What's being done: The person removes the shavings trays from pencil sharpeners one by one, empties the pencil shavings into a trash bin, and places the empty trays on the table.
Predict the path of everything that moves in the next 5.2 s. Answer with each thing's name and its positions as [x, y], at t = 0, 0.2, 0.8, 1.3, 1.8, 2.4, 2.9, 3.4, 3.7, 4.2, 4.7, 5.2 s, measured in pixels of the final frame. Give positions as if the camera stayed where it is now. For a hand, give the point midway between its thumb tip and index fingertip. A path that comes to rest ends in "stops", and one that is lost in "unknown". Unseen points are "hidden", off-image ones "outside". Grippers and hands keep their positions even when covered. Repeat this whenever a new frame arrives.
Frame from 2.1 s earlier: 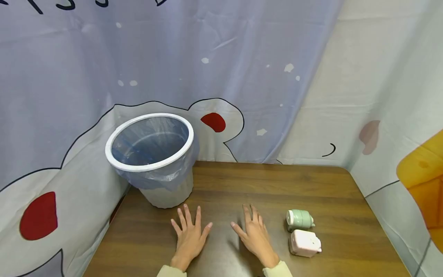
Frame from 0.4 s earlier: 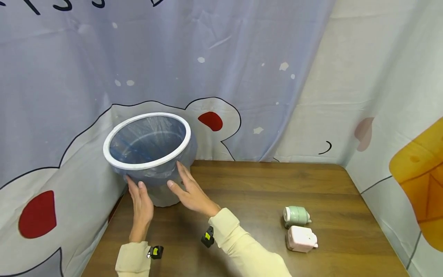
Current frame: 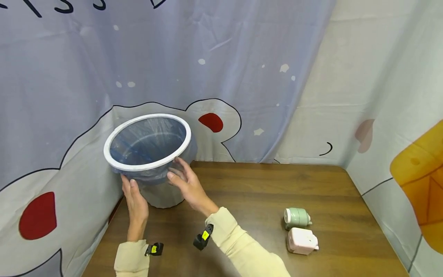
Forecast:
white trash bin with blue liner: [152, 160] [152, 160] [152, 162] [157, 166] [170, 172] [195, 177] [214, 178] [229, 181] [231, 181] [233, 179] stops
left hand: [126, 176] [120, 175] [113, 176] [117, 182] [129, 193] [148, 196] [168, 194] [188, 198] [205, 201] [213, 203] stops
right hand: [172, 165] [176, 162] [179, 161] [188, 167] [205, 177] [230, 187] [250, 192] [274, 189] [278, 185] [274, 182] [268, 191] [263, 197]

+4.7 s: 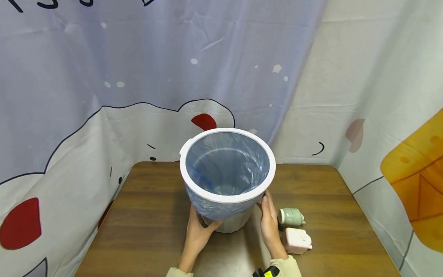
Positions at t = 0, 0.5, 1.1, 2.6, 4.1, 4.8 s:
left hand: [208, 206] [206, 207] [207, 204] [257, 244] [284, 241] [283, 241]
right hand: [263, 191] [257, 198] [256, 202] [280, 227] stops

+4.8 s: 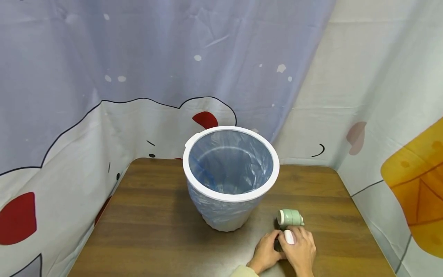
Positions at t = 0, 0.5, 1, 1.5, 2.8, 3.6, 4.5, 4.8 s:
left hand: [282, 242] [282, 243] [282, 242] [283, 242] [279, 243] [278, 243] [268, 243] [267, 244]

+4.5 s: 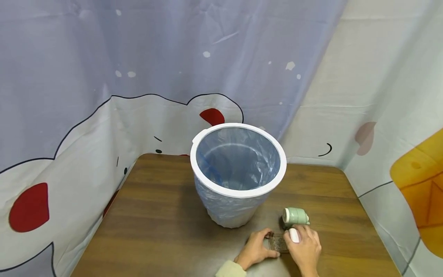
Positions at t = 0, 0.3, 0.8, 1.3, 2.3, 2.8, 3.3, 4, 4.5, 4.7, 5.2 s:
clear plastic shavings tray: [278, 243] [277, 243] [273, 243] [268, 243] [261, 244] [257, 244] [255, 243] [253, 243] [251, 244] [250, 244] [247, 243]
left hand: [273, 241] [272, 241] [268, 240] [264, 239] [255, 240] [251, 241] [248, 239] [247, 240] [245, 239] [243, 240] [240, 240]

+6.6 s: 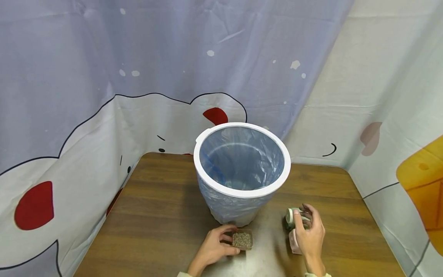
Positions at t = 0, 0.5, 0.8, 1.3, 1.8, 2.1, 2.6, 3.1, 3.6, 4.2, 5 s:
clear plastic shavings tray: [242, 240] [237, 237] [235, 236] [232, 236] [231, 236] [229, 236] [227, 236] [227, 237] [224, 236] [223, 237] [216, 233]
left hand: [235, 236] [230, 233] [228, 232] [226, 231] [224, 231] [222, 231] [220, 231] [220, 232] [218, 232] [217, 233] [210, 228]
right hand: [295, 205] [295, 198] [295, 193] [291, 186] [290, 177] [288, 175] [287, 172] [281, 171] stops

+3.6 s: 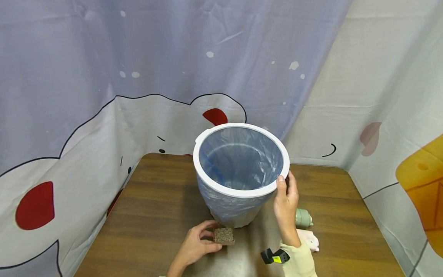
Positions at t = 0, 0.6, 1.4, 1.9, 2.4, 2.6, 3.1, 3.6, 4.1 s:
clear plastic shavings tray: [224, 236] [223, 237] [215, 233] [211, 230] [208, 226] [206, 223] [204, 222] [201, 219] [202, 218]
left hand: [218, 232] [217, 233] [209, 228] [205, 225] [201, 222] [199, 220] [197, 219] [195, 216] [194, 215]

